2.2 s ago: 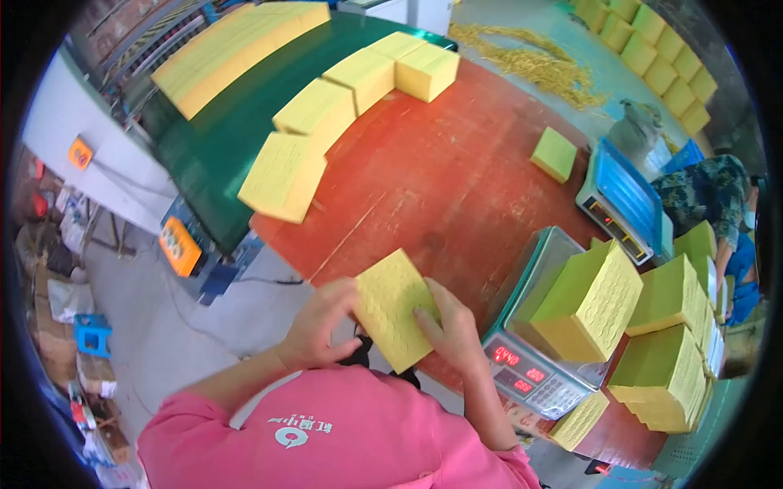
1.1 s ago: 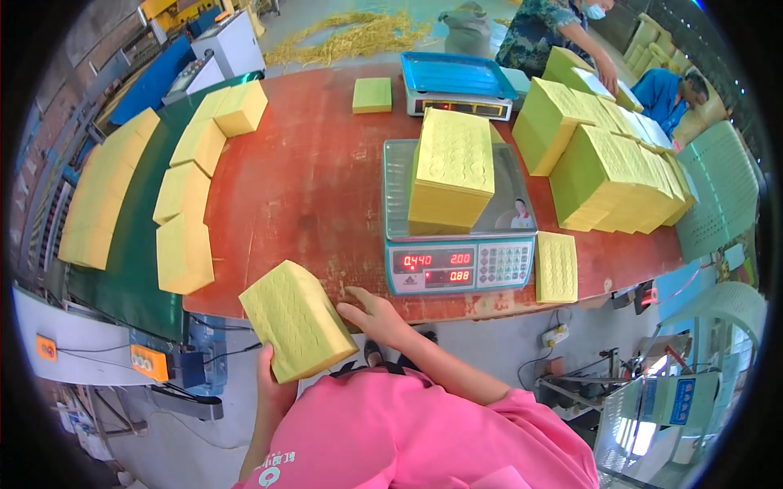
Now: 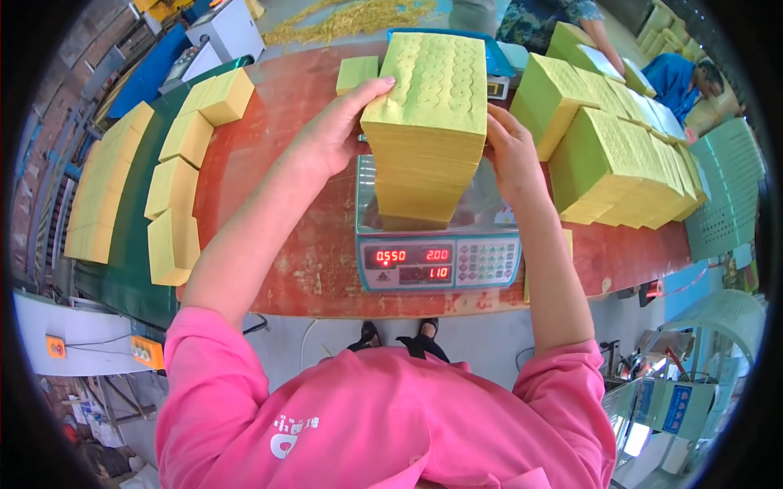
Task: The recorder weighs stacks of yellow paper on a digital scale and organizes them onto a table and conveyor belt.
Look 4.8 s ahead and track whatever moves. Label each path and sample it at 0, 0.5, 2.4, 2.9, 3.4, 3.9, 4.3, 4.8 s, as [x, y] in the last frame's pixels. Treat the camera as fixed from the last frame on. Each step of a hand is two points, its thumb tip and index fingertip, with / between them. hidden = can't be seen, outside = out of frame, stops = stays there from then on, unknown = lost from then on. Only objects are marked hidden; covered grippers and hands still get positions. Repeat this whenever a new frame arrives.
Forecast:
yellow paper stack: [425, 104] [439, 113] stops
thin bunch of yellow paper sheets: [566, 244] [566, 244] [566, 244] [566, 244] [553, 259] [553, 260] [548, 295] [541, 268]
left hand: [389, 74]/[399, 89] [360, 86]/[385, 96] [362, 262]/[377, 261] [549, 299]/[555, 285] [540, 296]/[545, 286] [543, 295]/[546, 289] [526, 336]/[536, 327] [528, 267]/[514, 270]
right hand: [483, 113]/[470, 105] [493, 126]/[483, 114] [555, 278]/[545, 270] [569, 339]/[563, 330] [563, 335]/[557, 326] [558, 327]/[553, 319] [549, 316]/[541, 311] [560, 293]/[563, 268]

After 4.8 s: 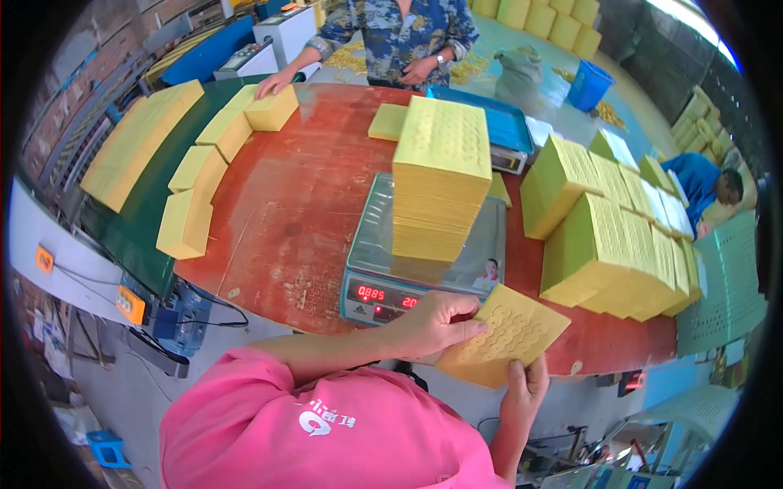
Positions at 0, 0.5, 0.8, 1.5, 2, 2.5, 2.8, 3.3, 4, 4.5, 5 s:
yellow paper stack: [443, 159] [443, 159] [443, 159] [443, 159] [443, 159] [443, 159] [443, 159] [443, 159] [443, 159] [435, 164] [453, 215]
yellow paper stack: [431, 232] [431, 232] [431, 232] [431, 232] [431, 232] [431, 232] [431, 232] [431, 232] [431, 232] [417, 236] [429, 282]
thin bunch of yellow paper sheets: [504, 336] [421, 317] [430, 178] [463, 117] [462, 134] [457, 134] [457, 137] hidden hidden [428, 131] [427, 187]
left hand: [487, 331]/[474, 331] [386, 317]/[393, 279] [342, 237]/[380, 209] [420, 96]/[416, 109] [421, 109]/[416, 123] [420, 111]/[412, 125] [415, 116]/[409, 131] [284, 196]/[288, 205] [292, 212]/[300, 219] [424, 113]/[427, 129] [431, 166]/[439, 186]
right hand: [518, 364]/[527, 341] [441, 310]/[436, 291] [490, 175]/[486, 170] [494, 136]/[494, 138] [494, 155]/[497, 150] [490, 159]/[494, 153] [489, 164]/[491, 159] [539, 246]/[531, 234] [527, 252]/[517, 243] [477, 165]/[463, 161] [479, 306]/[475, 295]

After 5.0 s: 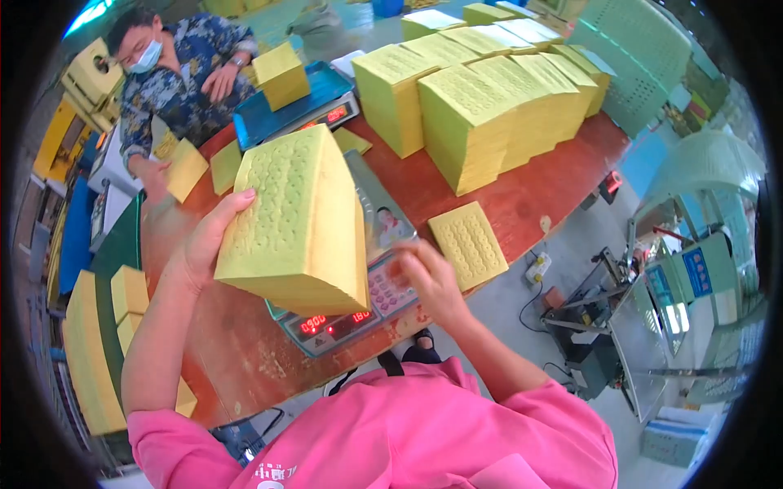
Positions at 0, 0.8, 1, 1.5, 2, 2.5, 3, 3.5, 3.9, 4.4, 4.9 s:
yellow paper stack: [291, 220] [549, 188] [585, 160] [627, 112] [628, 98] [625, 108] stops
yellow paper stack: [343, 279] [562, 240] [589, 211] [619, 153] [625, 137] [615, 131] stops
thin bunch of yellow paper sheets: [272, 205] [526, 189] [571, 161] [622, 104] [626, 92] hidden hidden hidden hidden hidden hidden
yellow paper stack: [184, 397] [184, 397] [184, 397] [184, 397] [184, 397] [184, 397] [184, 397] [185, 379] [263, 421] [284, 251] [304, 218]
left hand: [246, 195]/[274, 199] [540, 170]/[534, 180] [588, 149]/[581, 158] [627, 105]/[610, 112] [633, 93]/[617, 105] [444, 214]/[461, 221] [184, 434]/[187, 431] [163, 388]/[166, 395] [239, 424]/[229, 415] [270, 264]/[281, 238] [253, 289]/[281, 280]
right hand: [403, 258]/[393, 251] [568, 230]/[552, 227] [597, 197]/[584, 197] [607, 197]/[607, 192] [600, 228]/[594, 223] [545, 220]/[529, 224] [327, 420]/[321, 424] [313, 429]/[311, 431] [292, 434]/[278, 422] [307, 303]/[285, 263] [309, 240]/[291, 215]

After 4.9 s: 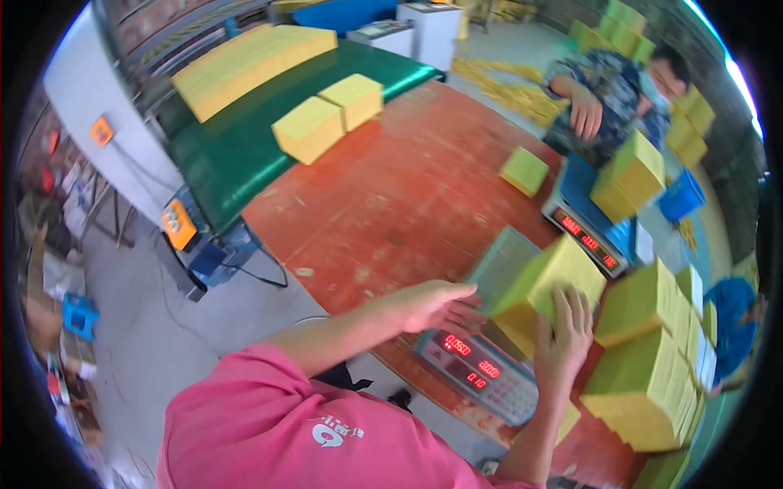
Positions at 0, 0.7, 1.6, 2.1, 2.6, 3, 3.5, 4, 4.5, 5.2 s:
yellow paper stack: [551, 297] [545, 296] [545, 296] [545, 296] [545, 296] [545, 296] [545, 296] [537, 307] [547, 308] [547, 308]
yellow paper stack: [308, 130] [327, 158] [352, 329] [339, 330] [578, 259] [585, 261] [583, 262] [581, 243] [574, 249] [574, 249]
left hand: [468, 272]/[480, 292] [328, 148]/[330, 152] [307, 312]/[334, 309] [307, 331]/[322, 319] [576, 205]/[574, 216] [596, 229]/[579, 229] [597, 236]/[577, 231] [546, 233]/[559, 239] [511, 286]/[512, 257] [367, 384]/[377, 383]
right hand: [546, 318]/[562, 295] [396, 261]/[402, 233] [369, 328]/[391, 328] [380, 340]/[396, 328] [624, 288]/[597, 281] [615, 284]/[594, 280] [609, 287]/[590, 285] [609, 279]/[585, 261] [576, 340]/[577, 320] [421, 436]/[414, 425]

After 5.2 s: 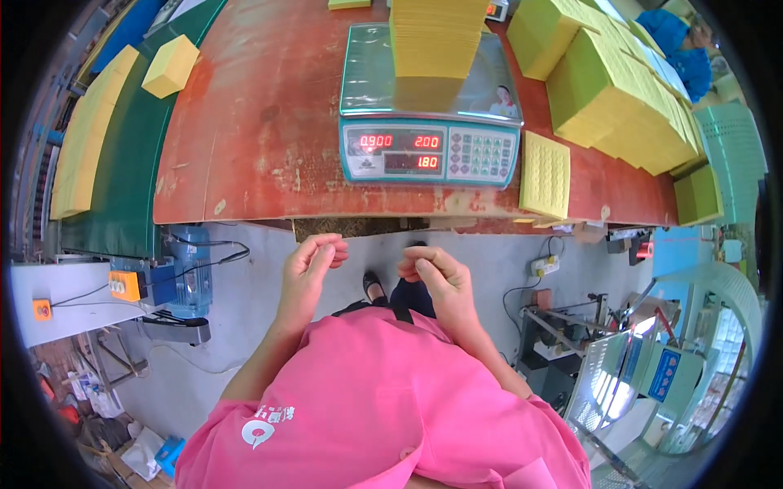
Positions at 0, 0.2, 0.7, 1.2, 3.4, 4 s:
yellow paper stack: [434, 51] [434, 51] [434, 51] [434, 51] [672, 225] [676, 203]
yellow paper stack: [438, 12] [438, 12] [438, 12] [438, 12] [690, 196] [698, 191]
left hand: [328, 245]/[340, 240] [336, 253]/[347, 245] [358, 260]/[368, 255] outside [699, 190]/[680, 192] [696, 203]/[685, 199]
right hand: [421, 261]/[407, 255] [427, 278]/[414, 268] [430, 269]/[417, 263] [512, 163]/[498, 158] [658, 233]/[667, 235] [663, 223]/[669, 222]

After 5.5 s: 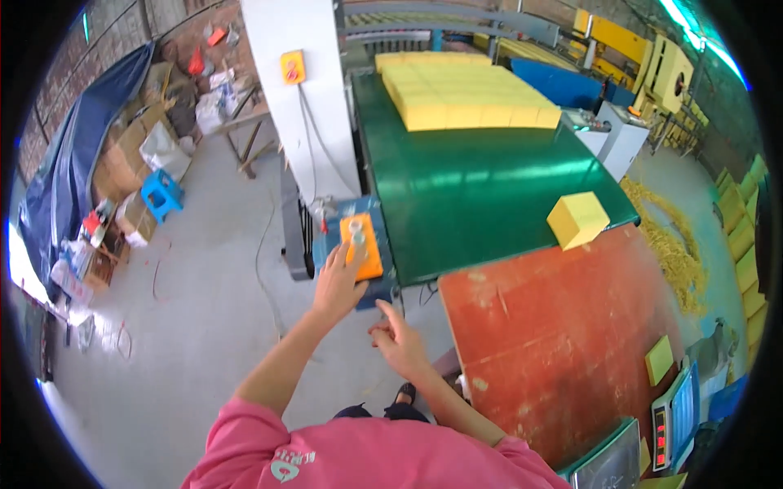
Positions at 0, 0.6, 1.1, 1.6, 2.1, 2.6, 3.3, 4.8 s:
right hand: [376, 333]/[380, 305] [369, 275]/[371, 255] [370, 270]/[375, 259] [369, 266]/[374, 258] [368, 268]/[372, 257] [369, 270]/[374, 258] [370, 270]/[374, 256] [363, 272]/[369, 255]

